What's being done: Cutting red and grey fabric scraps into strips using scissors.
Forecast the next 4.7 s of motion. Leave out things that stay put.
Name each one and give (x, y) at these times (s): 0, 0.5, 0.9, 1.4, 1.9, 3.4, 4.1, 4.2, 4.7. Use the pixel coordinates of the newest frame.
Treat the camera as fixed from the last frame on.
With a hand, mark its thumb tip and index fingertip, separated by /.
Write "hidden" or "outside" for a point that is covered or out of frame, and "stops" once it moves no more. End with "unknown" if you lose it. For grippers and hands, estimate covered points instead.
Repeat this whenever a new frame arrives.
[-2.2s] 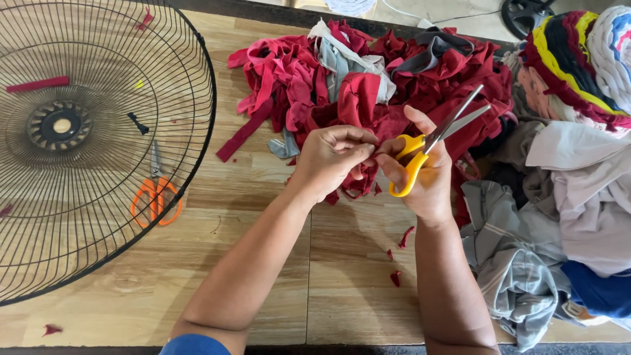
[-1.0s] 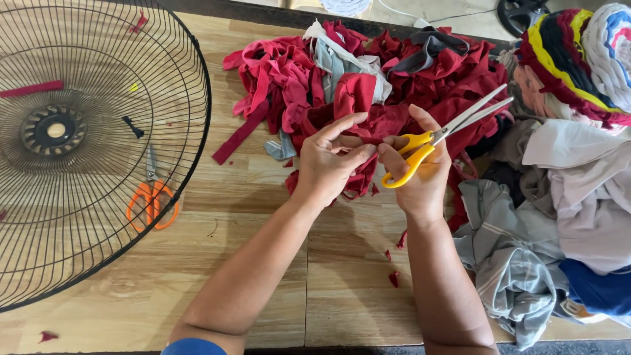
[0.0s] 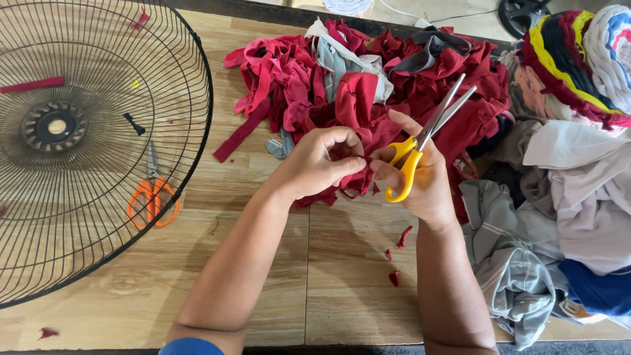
yellow-handled scissors: (420, 144) (430, 140) (416, 146) (416, 144) (364, 168) (365, 159) (368, 159) (369, 158) (367, 151)
red fabric strip: (359, 172) (361, 168) (358, 173) (357, 173) (338, 164) (339, 166) (338, 165) (337, 164) (339, 159)
left hand: (360, 165)/(363, 157) (360, 161)/(369, 138) (362, 157)/(366, 151) (360, 159)/(364, 149) (344, 143)/(331, 98) (342, 148)/(309, 66) (346, 138)/(333, 96) (347, 139)/(340, 119) (353, 133)/(352, 128)
right hand: (374, 169)/(395, 114) (377, 161)/(400, 115) (368, 167)/(392, 118) (370, 174)/(392, 114) (355, 213)/(352, 182) (342, 196)/(361, 132) (343, 187)/(357, 141) (347, 184)/(361, 140) (343, 172)/(362, 132)

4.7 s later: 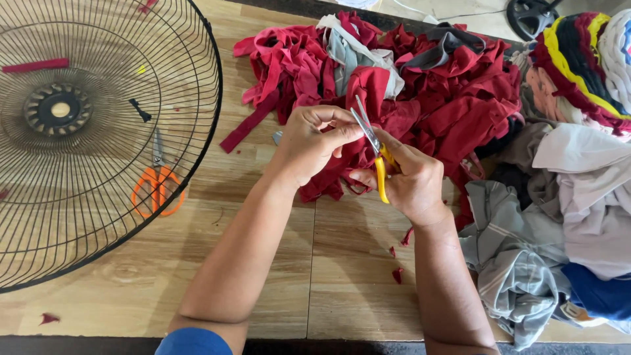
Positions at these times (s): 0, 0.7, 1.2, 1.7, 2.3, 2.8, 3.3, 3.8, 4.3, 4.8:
yellow-handled scissors: (378, 151) (373, 147) (385, 140) (414, 137) (415, 140) (401, 147) (384, 154) (422, 133) (466, 137) (442, 134)
red fabric strip: (349, 158) (356, 148) (364, 144) (378, 138) (370, 131) (361, 115) (327, 141) (324, 122) (340, 120) (344, 117)
left hand: (365, 132)/(364, 127) (361, 126)/(357, 124) (364, 121)/(360, 123) (376, 131)/(374, 126) (369, 125)/(370, 121) (355, 108)/(360, 107) (250, 66)/(252, 63) (213, 67)/(224, 77) (240, 66)/(237, 105) (266, 76)/(250, 70)
right hand: (352, 171)/(373, 131) (345, 163)/(375, 129) (351, 158)/(376, 125) (371, 150)/(399, 109) (368, 155)/(388, 117) (357, 162)/(373, 123) (369, 188)/(352, 161) (386, 169)/(399, 145) (439, 131)/(458, 133) (403, 143)/(424, 142)

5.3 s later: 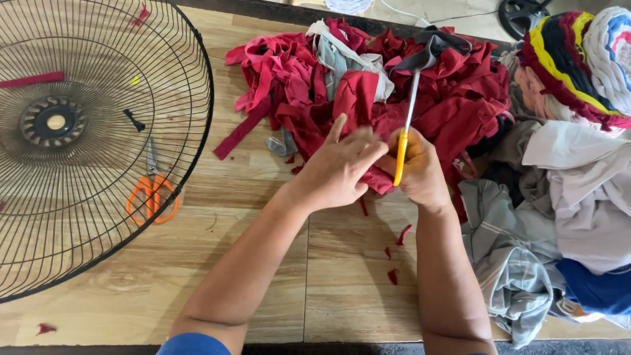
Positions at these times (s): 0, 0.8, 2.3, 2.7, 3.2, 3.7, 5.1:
yellow-handled scissors: (405, 132) (454, 120) (442, 129) (430, 137) (437, 136) (433, 134) (441, 151)
red fabric strip: (377, 177) (360, 132) (373, 143) (375, 146) (374, 145) (374, 149) (381, 160)
left hand: (358, 178)/(386, 148) (312, 128)/(316, 131) (379, 147)/(380, 137) (377, 148)/(378, 137) (376, 151)/(373, 142) (378, 158)/(378, 148) (378, 167)/(380, 156)
right hand: (375, 162)/(392, 150) (415, 140)/(434, 129) (388, 154)/(417, 136) (381, 150)/(410, 145) (385, 148)/(419, 141) (380, 150)/(411, 141) (390, 159)/(415, 155)

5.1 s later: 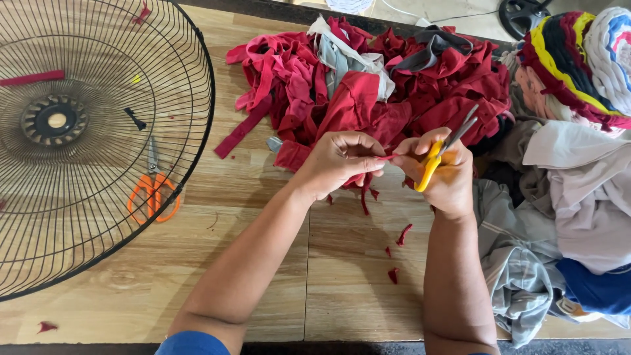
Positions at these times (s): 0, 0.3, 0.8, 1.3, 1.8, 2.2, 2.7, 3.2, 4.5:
yellow-handled scissors: (443, 150) (448, 154) (448, 148) (449, 152) (447, 162) (447, 156) (463, 143) (447, 142) (463, 140)
red fabric strip: (383, 159) (388, 159) (382, 156) (384, 159) (369, 181) (383, 158) (396, 155) (395, 153) (381, 150)
left hand: (380, 165)/(381, 154) (385, 162)/(392, 152) (376, 164)/(385, 150) (386, 169)/(389, 158) (389, 169)/(391, 178) (387, 163)/(391, 157) (386, 156)/(388, 153) (384, 153)/(386, 153) (385, 153)/(384, 135)
right hand: (391, 158)/(416, 154) (399, 162)/(423, 155) (400, 152)/(427, 151) (402, 157)/(429, 154) (397, 166)/(424, 160) (401, 162)/(424, 154) (406, 154)/(437, 150) (393, 161)/(422, 148) (404, 150)/(439, 146)

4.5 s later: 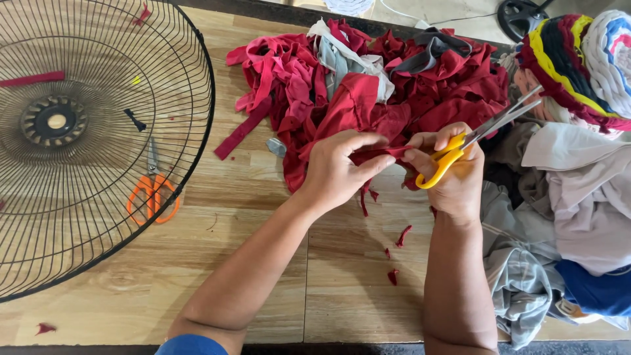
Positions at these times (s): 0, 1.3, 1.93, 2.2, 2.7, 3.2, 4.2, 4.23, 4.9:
yellow-handled scissors: (464, 143) (377, 162) (381, 162) (382, 165) (379, 165) (380, 163) (417, 130) (418, 129) (358, 158)
red fabric strip: (383, 153) (344, 139) (342, 135) (338, 137) (336, 141) (338, 145) (370, 143) (371, 142) (352, 146)
left hand: (387, 156)/(386, 138) (363, 140)/(360, 135) (360, 137)/(358, 131) (357, 143)/(357, 134) (361, 150)/(359, 140) (361, 157)/(364, 148) (368, 142)/(374, 145) (369, 142)/(374, 146) (343, 171)/(354, 130)
right hand: (405, 153)/(441, 149) (356, 198)/(364, 156) (363, 193)/(372, 151) (366, 198)/(373, 159) (365, 198)/(375, 155) (363, 195)/(378, 148) (380, 156)/(386, 131) (382, 155)/(387, 131) (331, 180)/(336, 174)

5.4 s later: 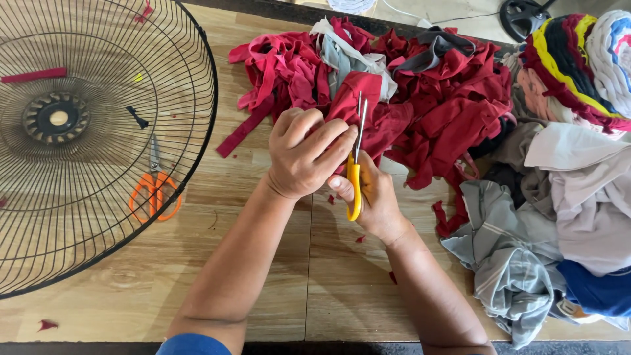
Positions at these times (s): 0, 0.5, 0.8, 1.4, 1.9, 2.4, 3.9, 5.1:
yellow-handled scissors: (355, 158) (355, 159) (361, 159) (360, 155) (437, 130) (434, 134) (380, 148) (376, 148)
red fabric strip: (351, 148) (349, 152) (346, 152) (351, 151) (382, 142) (378, 149) (353, 152) (349, 151)
left hand: (338, 178)/(357, 125) (337, 177)/(353, 124) (343, 175)/(347, 122) (345, 164)/(352, 128) (379, 150)/(378, 135) (378, 147)/(377, 137) (363, 129)/(371, 129) (356, 125)/(357, 124)
right hand: (329, 179)/(343, 179) (331, 179)/(344, 173) (334, 179)/(354, 167) (334, 177)/(355, 169) (390, 146)/(405, 124) (385, 147)/(407, 124) (356, 166)/(388, 123) (355, 161)/(381, 129)

